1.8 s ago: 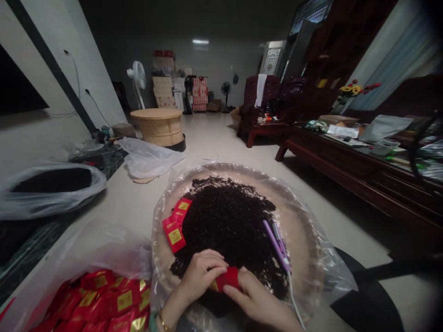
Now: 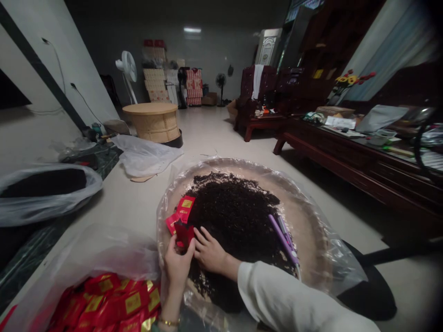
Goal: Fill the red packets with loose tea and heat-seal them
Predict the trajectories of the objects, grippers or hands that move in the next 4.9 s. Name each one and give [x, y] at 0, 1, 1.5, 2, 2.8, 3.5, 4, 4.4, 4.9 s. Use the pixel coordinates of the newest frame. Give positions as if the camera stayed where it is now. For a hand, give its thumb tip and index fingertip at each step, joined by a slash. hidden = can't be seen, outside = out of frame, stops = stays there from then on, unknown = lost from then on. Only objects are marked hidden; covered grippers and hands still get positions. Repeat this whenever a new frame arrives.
red tea packet with gold label: [183, 237] [191, 238] [192, 238] [193, 240] [204, 241] [229, 263] [223, 273] [236, 260] [243, 260]
left hand: [192, 239]/[182, 233] [198, 239]/[186, 233] [200, 241]/[187, 234] [200, 242]/[189, 234] [211, 246]/[198, 229] [221, 258]/[233, 242] [232, 255]/[231, 259] [239, 251]/[239, 253] [243, 254]/[245, 257]
right hand: [196, 262]/[189, 249] [205, 228]/[204, 221] [244, 233]/[253, 208] [204, 235]/[203, 211] [220, 219]/[219, 219] [260, 219]/[254, 217] [260, 225]/[257, 222] [263, 217]/[260, 216] [254, 212]/[250, 216]

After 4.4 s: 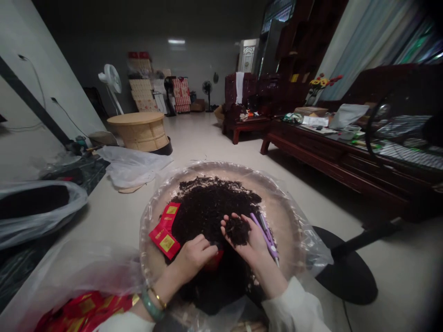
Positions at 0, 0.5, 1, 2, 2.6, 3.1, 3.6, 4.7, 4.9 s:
red tea packet with gold label: [213, 261] [220, 260] [222, 262] [221, 263] [220, 271] [218, 276] [214, 270] [209, 246] [211, 252]
handful of loose dark tea: [237, 231] [224, 231] [221, 240] hidden hidden hidden hidden hidden hidden
left hand: [215, 251]/[216, 253] [220, 254]/[222, 256] [221, 256]/[224, 258] [217, 278]/[218, 248] [227, 294]/[229, 271] [227, 289]/[226, 277] [230, 274]/[224, 261] [220, 251]/[216, 241] [222, 254]/[218, 247]
right hand: [237, 216]/[234, 215] [227, 212]/[224, 216] [225, 219]/[215, 225] [225, 266]/[225, 270] [220, 261]/[227, 275] [214, 271]/[220, 278] [210, 261]/[215, 268] [211, 250]/[213, 251] [212, 250]/[214, 257]

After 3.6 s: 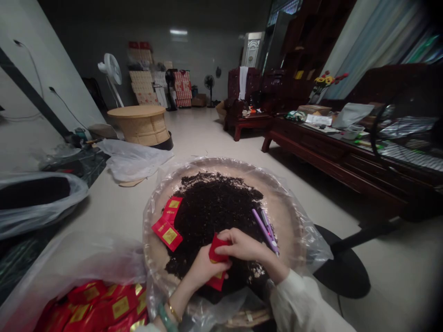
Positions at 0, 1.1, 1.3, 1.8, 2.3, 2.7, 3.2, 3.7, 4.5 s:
red tea packet with gold label: [218, 262] [213, 240] [215, 245] [215, 248] [215, 246] [214, 244] [214, 247] [216, 255] [214, 248]
left hand: [234, 266]/[227, 254] [223, 244]/[220, 235] [225, 247]/[221, 240] [224, 243]/[220, 239] [219, 236]/[219, 233] [215, 232]/[216, 232] [213, 231]/[215, 233] [225, 245]/[223, 240] [223, 241]/[223, 233]
right hand: [214, 254]/[220, 260] [215, 243]/[217, 244] [216, 244]/[218, 249] [208, 230]/[218, 229] [214, 229]/[218, 231] [214, 233]/[218, 232] [216, 232]/[219, 230] [214, 235]/[219, 240] [256, 214]/[259, 204]

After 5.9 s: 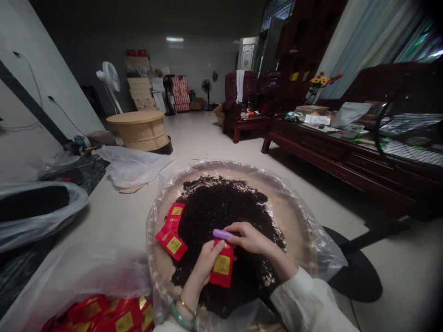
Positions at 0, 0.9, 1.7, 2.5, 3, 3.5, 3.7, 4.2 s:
red tea packet with gold label: [222, 264] [221, 264] [221, 267] [218, 260] [222, 266] [124, 299] hidden hidden
red tea packet with gold label: [172, 243] [172, 243] [172, 243] [172, 243] [172, 243] [172, 243] [176, 247] [185, 254]
purple heat sealer: [230, 238] [232, 237] [232, 242] [267, 227] [272, 235] stops
left hand: [226, 240]/[229, 244] [213, 231]/[231, 245] [220, 235]/[222, 235] [220, 237]/[219, 240] [217, 235]/[219, 249] unknown
right hand: [229, 239]/[219, 236] [228, 239]/[221, 236] [227, 245]/[219, 239] [263, 224]/[262, 217] [222, 237]/[227, 247] [211, 237]/[204, 223] [231, 231]/[227, 225] [233, 245]/[226, 238]

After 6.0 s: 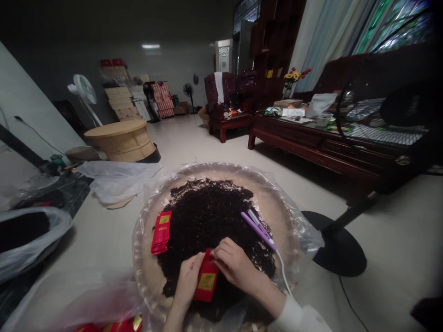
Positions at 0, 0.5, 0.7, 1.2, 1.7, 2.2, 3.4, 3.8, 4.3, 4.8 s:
red tea packet with gold label: [206, 276] [212, 265] [209, 271] [215, 276] [210, 271] [208, 268] [179, 260] [178, 260] [195, 254] [201, 251]
left hand: [207, 253]/[212, 263] [209, 259]/[211, 265] [209, 260]/[214, 263] [210, 265]/[217, 266] [217, 280]/[215, 258] [206, 274]/[210, 253] [188, 260]/[180, 248] [188, 260]/[180, 247] [202, 256]/[197, 241] [207, 253]/[203, 239]
right hand: [215, 257]/[214, 265] [211, 271]/[210, 276] [212, 279]/[210, 282] [207, 287]/[212, 292] [209, 270]/[205, 284] [209, 258]/[198, 276] [194, 267]/[192, 261] [194, 251]/[199, 255] [232, 208]/[224, 209] [231, 211]/[224, 209]

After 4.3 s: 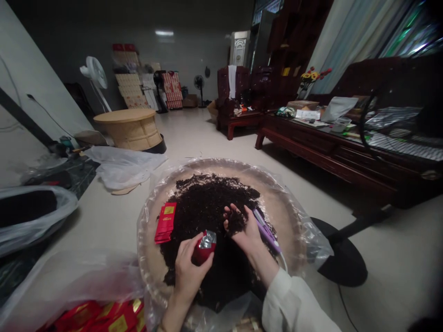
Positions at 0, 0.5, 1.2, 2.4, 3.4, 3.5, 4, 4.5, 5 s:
red tea packet with gold label: [204, 248] [210, 246] [209, 248] [167, 251] [166, 254] [165, 251] [168, 254] [171, 253] [198, 244]
handful of loose dark tea: [236, 221] [234, 222] [216, 235] hidden hidden hidden hidden hidden hidden
left hand: [207, 250]/[203, 235] [212, 248]/[209, 233] [210, 249]/[206, 232] [173, 247]/[161, 240] [171, 247]/[157, 242] [170, 248]/[157, 242] [174, 248]/[161, 241] [177, 249]/[165, 239] [202, 242]/[194, 228]
right hand: [240, 205]/[232, 206] [239, 209]/[233, 206] [231, 210]/[209, 213] [173, 236]/[173, 217] [185, 276]/[177, 255] [178, 277]/[172, 261] [202, 236]/[200, 223] [187, 248]/[186, 236] [215, 215]/[214, 217]

